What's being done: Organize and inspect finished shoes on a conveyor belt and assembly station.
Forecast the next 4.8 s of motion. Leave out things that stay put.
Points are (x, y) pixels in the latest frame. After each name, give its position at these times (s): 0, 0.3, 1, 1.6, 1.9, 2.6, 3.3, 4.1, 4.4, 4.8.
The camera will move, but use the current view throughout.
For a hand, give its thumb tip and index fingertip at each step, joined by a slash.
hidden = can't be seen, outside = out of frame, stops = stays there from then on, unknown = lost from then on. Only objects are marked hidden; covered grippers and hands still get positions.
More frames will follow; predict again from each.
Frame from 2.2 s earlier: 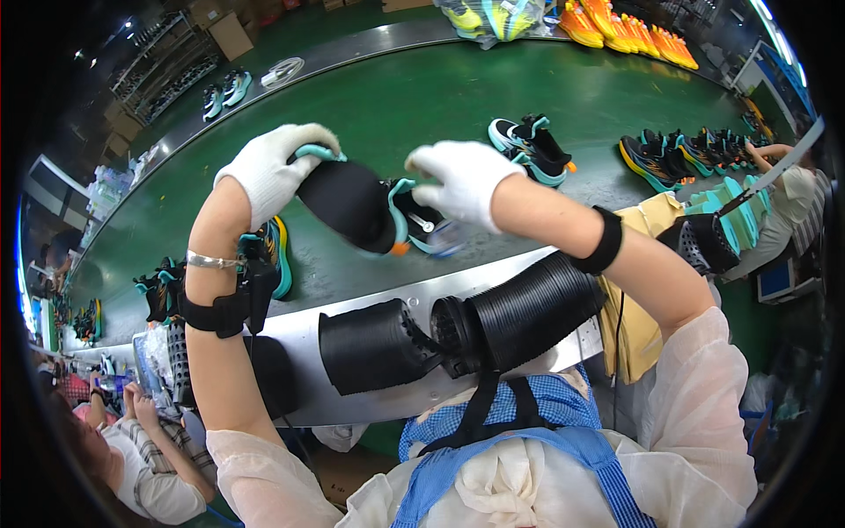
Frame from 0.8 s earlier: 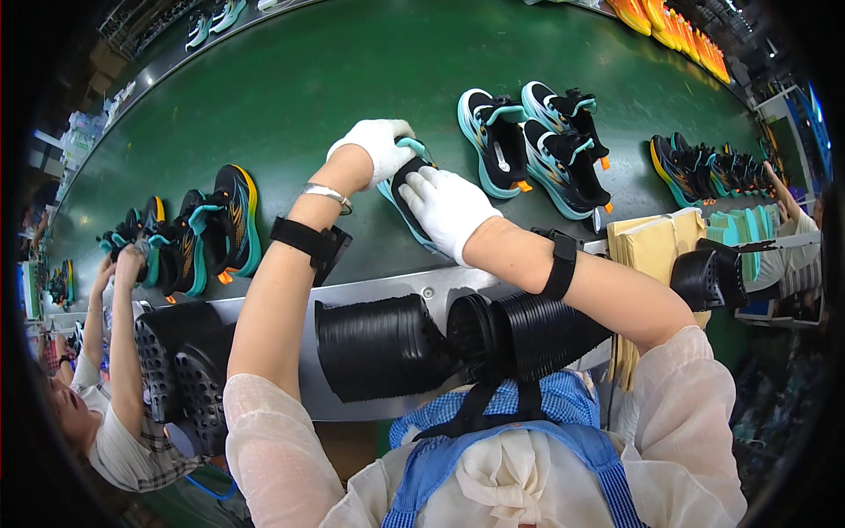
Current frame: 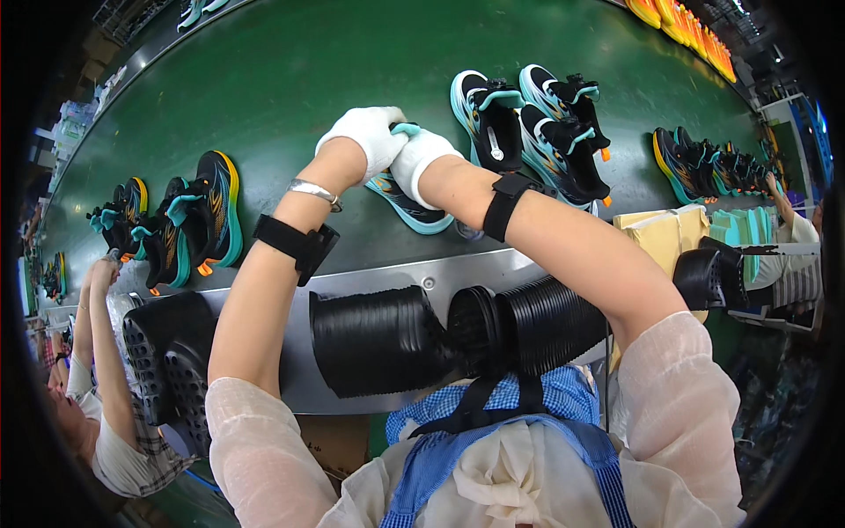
black sneaker with white and teal sole: (411, 198) (393, 191) (399, 201) (382, 179) (384, 185) (388, 198) (370, 199) (353, 188) (367, 164) (379, 149)
black sneaker with white and teal sole: (487, 121) (487, 121) (487, 121) (487, 121) (487, 121) (487, 121) (487, 121) (487, 121) (417, 115) (429, 135)
black sneaker with white and teal sole: (565, 104) (565, 104) (565, 104) (565, 104) (565, 104) (565, 104) (565, 104) (565, 104) (565, 104) (490, 99)
black insole: (400, 177) (395, 181) (388, 180) (383, 179) (388, 185) (397, 211) (372, 208) hidden hidden hidden
left hand: (405, 135)/(398, 130) (374, 135)/(374, 131) (407, 133)/(402, 128) (359, 138)/(363, 123) (358, 140)/(363, 125) (362, 154)/(368, 142) (354, 159)/(360, 144) (344, 180)/(321, 165) (357, 163)/(340, 146) (402, 182)/(396, 153)
right hand: (404, 182)/(395, 170) (422, 177)/(406, 167) (399, 194)/(391, 184) (400, 184)/(416, 145) (395, 160)/(400, 150) (375, 205)/(400, 167) (369, 207)/(386, 181) (367, 184)/(372, 180) (417, 168)/(428, 163) (513, 151)/(525, 129)

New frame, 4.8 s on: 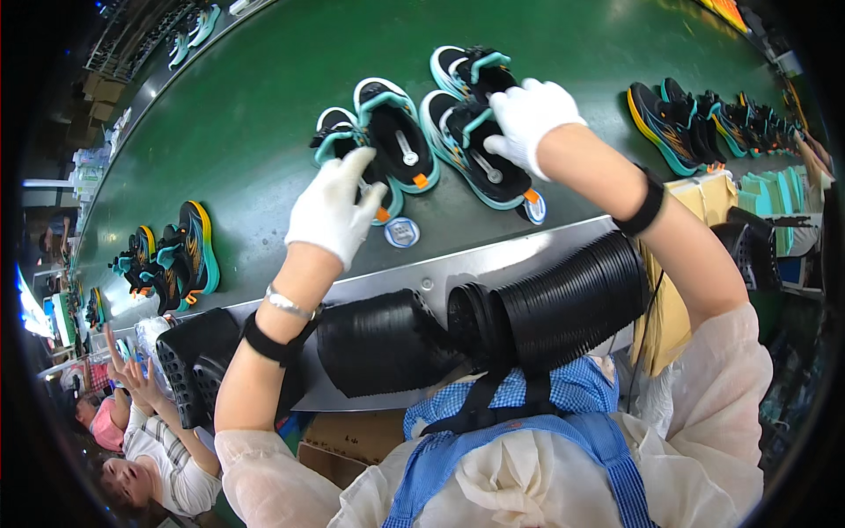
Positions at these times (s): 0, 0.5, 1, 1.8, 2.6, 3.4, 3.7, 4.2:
black sneaker with white and teal sole: (350, 158) (444, 159) (446, 157) (413, 160) (413, 160) (413, 160) (413, 160) (383, 154)
black sneaker with white and teal sole: (396, 135) (501, 138) (504, 138) (443, 125) stops
black sneaker with white and teal sole: (475, 149) (571, 136) (589, 156) stops
black sneaker with white and teal sole: (478, 77) (609, 85) (622, 96) (572, 96) stops
black perforated shoe shaper: hidden hidden hidden (720, 237) (728, 243) (410, 215) (398, 196) (394, 161)
left hand: (377, 189)/(366, 160) (516, 181)/(489, 174) (509, 172)/(484, 164) (488, 241)/(493, 199) (512, 291)/(519, 254) (367, 145)/(372, 136) (346, 143)/(364, 163) (425, 214)/(415, 197)
right hand: (493, 135)/(504, 107) (589, 121)/(609, 121) (609, 150)/(617, 138) (728, 269)/(733, 244) (733, 277)/(739, 251) (466, 281)/(447, 210) (409, 214)/(447, 188) (402, 168)/(425, 153)

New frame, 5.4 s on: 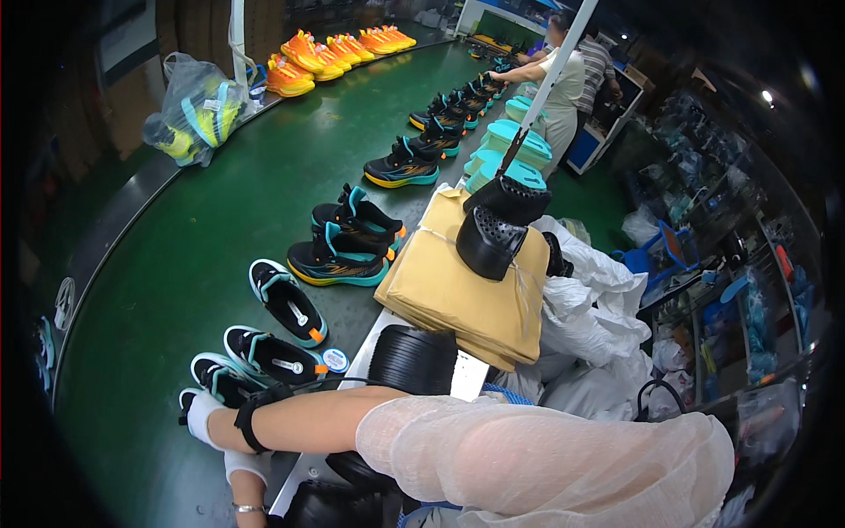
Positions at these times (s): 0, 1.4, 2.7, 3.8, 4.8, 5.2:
black sneaker with white and teal sole: (195, 409) (224, 433) (181, 437) (200, 446) (207, 459) (201, 461)
black sneaker with white and teal sole: (227, 380) (261, 365) (240, 407) stops
black perforated shoe shaper: hidden hidden hidden (502, 194) (513, 186) (513, 176)
left hand: (272, 441)/(257, 420) (278, 472)/(266, 469) (206, 465)/(140, 440) (234, 482)/(214, 469) (226, 479)/(203, 457) (238, 478)/(219, 455)
right hand: (210, 422)/(205, 417) (311, 380)/(305, 375) (279, 451)/(240, 459) (540, 203)/(528, 189) (543, 208)/(535, 191) (539, 202)/(532, 186)

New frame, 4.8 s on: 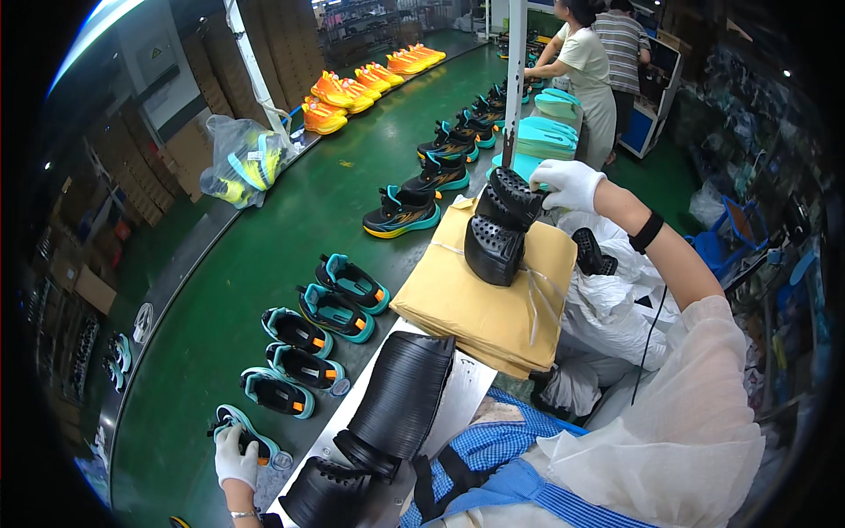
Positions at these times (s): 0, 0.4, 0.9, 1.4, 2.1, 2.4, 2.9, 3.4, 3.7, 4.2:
black sneaker with white and teal sole: (244, 433) (238, 433) (234, 432) (231, 458) stops
black sneaker with white and teal sole: (277, 392) (277, 392) (277, 392) (277, 392) (277, 392) (277, 392) (257, 414) (252, 419) stops
black perforated shoe shaper: (515, 189) (516, 178) (518, 187) (307, 391) (194, 420) (226, 413) (268, 412) hidden hidden hidden
left hand: (254, 448)/(240, 430) (264, 448)/(253, 430) (268, 448)/(260, 431) (275, 412)/(290, 367) (190, 423)/(193, 413) (218, 423)/(227, 410) (294, 437)/(283, 424) (303, 443)/(292, 431) stops
right hand: (548, 207)/(537, 191) (546, 201)/(535, 186) (548, 202)/(539, 188) (359, 378)/(332, 375) (215, 437)/(231, 405) (235, 436)/(246, 412) (266, 416)/(281, 400) (263, 428)/(259, 422) (260, 429)/(256, 427) (264, 433)/(259, 430)

